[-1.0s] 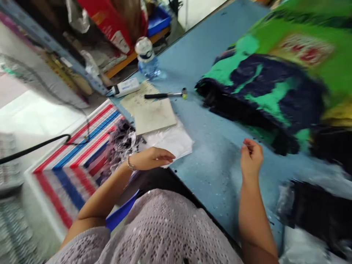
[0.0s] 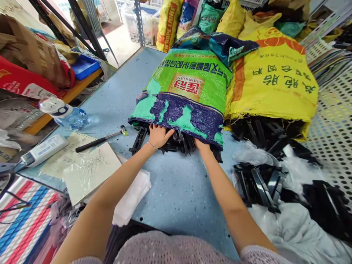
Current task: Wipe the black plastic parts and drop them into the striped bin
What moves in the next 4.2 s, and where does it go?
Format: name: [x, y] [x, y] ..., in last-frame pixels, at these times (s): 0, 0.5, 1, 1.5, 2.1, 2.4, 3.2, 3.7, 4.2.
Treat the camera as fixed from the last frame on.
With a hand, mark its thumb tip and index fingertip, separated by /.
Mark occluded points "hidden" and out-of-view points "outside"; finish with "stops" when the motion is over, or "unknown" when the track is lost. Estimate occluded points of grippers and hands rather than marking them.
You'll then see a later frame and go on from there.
black plastic part: hidden [171, 148] [157, 168] [154, 204] [146, 201] [168, 206] [172, 241] stops
black plastic part: hidden [167, 175] [167, 175] [167, 175] [167, 175] [162, 175] [146, 205] [163, 196] [165, 232]
black plastic part: hidden hidden hidden [149, 172] [149, 172] [149, 172] [149, 172] [140, 167] [144, 200]
black plastic part: hidden [193, 182] [210, 172] [196, 194] stops
left hand: [172, 132]/[168, 127] [171, 145]/[167, 139] [168, 148]/[158, 143] unknown
right hand: [193, 133]/[192, 126] [191, 152]/[188, 144] [206, 148]/[204, 144] [169, 174]/[169, 181] [161, 204]/[164, 214] [171, 173]/[169, 164] [162, 194]/[165, 197] [156, 155]/[149, 152] [154, 187]/[158, 181]

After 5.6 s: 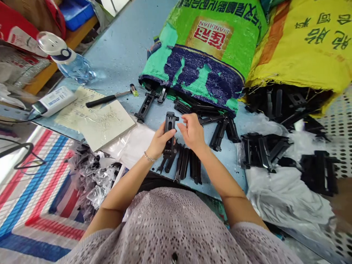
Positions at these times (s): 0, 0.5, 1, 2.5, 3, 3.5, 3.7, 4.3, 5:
black plastic part: [169, 133] [165, 138] [172, 149] [175, 151] stops
black plastic part: [211, 120] [211, 120] [209, 118] [168, 145] [168, 151] [156, 137] [151, 134] [136, 137] [145, 159]
black plastic part: [218, 134] [218, 134] [218, 134] [222, 136] [223, 140] stops
small clear plastic bag: hidden hidden hidden hidden hidden [139, 150] [136, 154] [133, 157] [130, 157]
left hand: [177, 128]/[174, 126] [166, 127]/[168, 129] [177, 149]/[173, 133] [167, 142]/[168, 146] [155, 146]/[159, 154] [140, 146]/[135, 144] [138, 148]/[130, 146] [132, 147]/[128, 147] [125, 155]/[135, 141]
right hand: [176, 127]/[175, 125] [166, 158]/[171, 156] [209, 119]/[205, 113] [223, 140]/[224, 131] [184, 154]/[178, 145] [158, 147]/[152, 148] [151, 143]/[147, 145] [144, 146]/[142, 148] [151, 164]/[150, 172]

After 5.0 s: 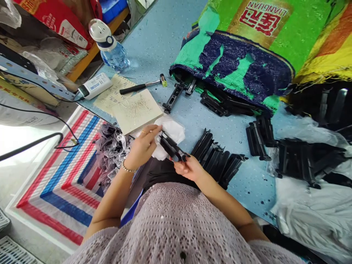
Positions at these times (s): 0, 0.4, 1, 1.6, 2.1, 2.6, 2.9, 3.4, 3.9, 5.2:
black plastic part: [212, 159] [212, 159] [212, 159] [212, 159] [212, 159] [212, 159] [209, 160] [205, 162] [197, 139] [185, 128]
black plastic part: [202, 145] [202, 145] [203, 133] [187, 126] [171, 147] [180, 136] [133, 166] hidden hidden hidden
black plastic part: [173, 148] [149, 154] hidden hidden hidden hidden hidden hidden hidden hidden
small clear plastic bag: [160, 144] [152, 146] hidden hidden hidden hidden hidden hidden hidden hidden
small clear plastic bag: hidden hidden [165, 137] [164, 142] [162, 140] [178, 133] [139, 164] hidden hidden hidden
left hand: [155, 141]/[167, 128] [146, 170]/[157, 162] unknown
right hand: [179, 153]/[175, 162] [179, 163]/[170, 161] [212, 140]/[210, 131] [182, 137]/[178, 136] [177, 152]/[174, 157] [174, 162]/[172, 147] [203, 166]/[187, 160] [206, 153]/[209, 144] [203, 148]/[205, 143] [182, 136]/[180, 136]

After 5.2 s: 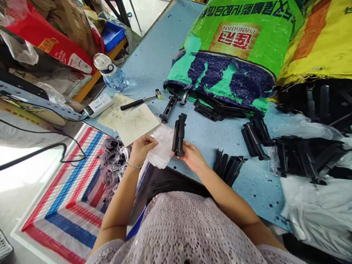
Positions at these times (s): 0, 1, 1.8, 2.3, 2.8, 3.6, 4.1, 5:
black plastic part: [235, 170] [235, 170] [235, 170] [235, 170] [235, 170] [235, 170] [235, 170] [198, 139]
black plastic part: [223, 166] [223, 166] [223, 166] [206, 154] [185, 136] [175, 146] [140, 186] hidden
black plastic part: [179, 135] [182, 156] [134, 180] hidden hidden hidden hidden hidden
small clear plastic bag: [162, 147] [162, 147] [134, 174] hidden hidden hidden hidden hidden
small clear plastic bag: hidden hidden [164, 145] [164, 145] [165, 147] [166, 145] [152, 182] hidden
left hand: [158, 142]/[153, 142] [151, 150]/[152, 133] [133, 181]/[139, 169] [153, 168]/[157, 167] [165, 144]/[164, 146] [167, 165]/[179, 149] [145, 183]/[152, 170] [169, 143]/[168, 146]
right hand: [177, 143]/[176, 143] [182, 165]/[179, 165] [206, 168]/[198, 164] [215, 160]/[212, 151] [187, 147]/[180, 144] [179, 156]/[182, 141] [203, 180]/[191, 172] [202, 146]/[198, 147]

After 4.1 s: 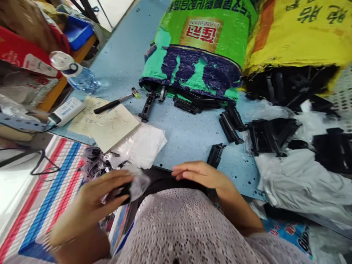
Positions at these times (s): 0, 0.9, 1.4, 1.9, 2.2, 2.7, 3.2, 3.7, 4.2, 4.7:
black plastic part: [215, 155] [179, 134] [154, 129] [149, 157] [155, 138] [93, 180] hidden hidden hidden hidden
black plastic part: [147, 106] [147, 106] [147, 106] [147, 106] [147, 106] [147, 106] [147, 106] [149, 104] [178, 134] [175, 131]
black plastic part: [187, 106] [187, 106] [187, 106] [187, 106] [187, 106] [187, 106] [187, 106] [186, 105] [194, 105] [194, 105]
small clear plastic bag: [147, 145] [153, 142] [143, 150] [136, 150] [154, 138] [95, 191] hidden hidden hidden hidden
left hand: [128, 186]/[135, 172] [153, 141]/[152, 145] [136, 145]/[142, 145] [125, 151]/[131, 133] [160, 166]/[171, 152] [102, 180]/[107, 172] [127, 168]/[126, 166] [156, 105]/[148, 97] [178, 126]/[184, 127] [178, 126]/[179, 130]
right hand: [186, 172]/[175, 167] [183, 140]/[181, 142] [157, 135]/[157, 138] [160, 158]/[158, 168] [166, 149]/[167, 140] [160, 158]/[159, 156] [170, 143]/[167, 142] [193, 109]/[186, 105] [187, 121]/[186, 119] [181, 145]/[183, 148]

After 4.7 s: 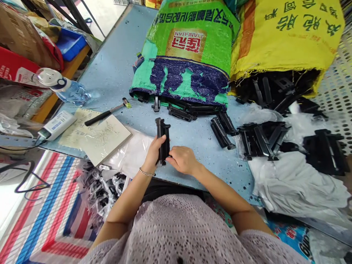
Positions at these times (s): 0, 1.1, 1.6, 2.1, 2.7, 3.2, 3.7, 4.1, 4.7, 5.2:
black plastic part: [221, 133] [221, 133] [221, 133] [221, 133] [221, 133] [172, 142] [159, 141] [162, 148] hidden hidden
black plastic part: [227, 123] [227, 123] [227, 123] [227, 123] [227, 123] [227, 123] [227, 123] [221, 117] [173, 143] [163, 144]
black plastic part: [163, 141] [183, 158] stops
black plastic part: [181, 114] [169, 150] [175, 157] stops
black plastic part: [203, 111] [203, 111] [199, 112] [166, 141] [162, 145] [165, 149] [167, 152] [169, 155] hidden hidden
left hand: [165, 136]/[168, 139] [172, 142]/[172, 145] [177, 150]/[170, 143] [175, 140]/[166, 122] [163, 142]/[163, 136] unknown
right hand: [168, 155]/[172, 157] [173, 130]/[176, 137] [193, 118]/[188, 115] [174, 130]/[174, 126] [197, 139]/[196, 141] [183, 147]/[179, 139] [165, 149]/[171, 151] [214, 125]/[212, 121] [183, 141]/[181, 137] [166, 160]/[172, 165]

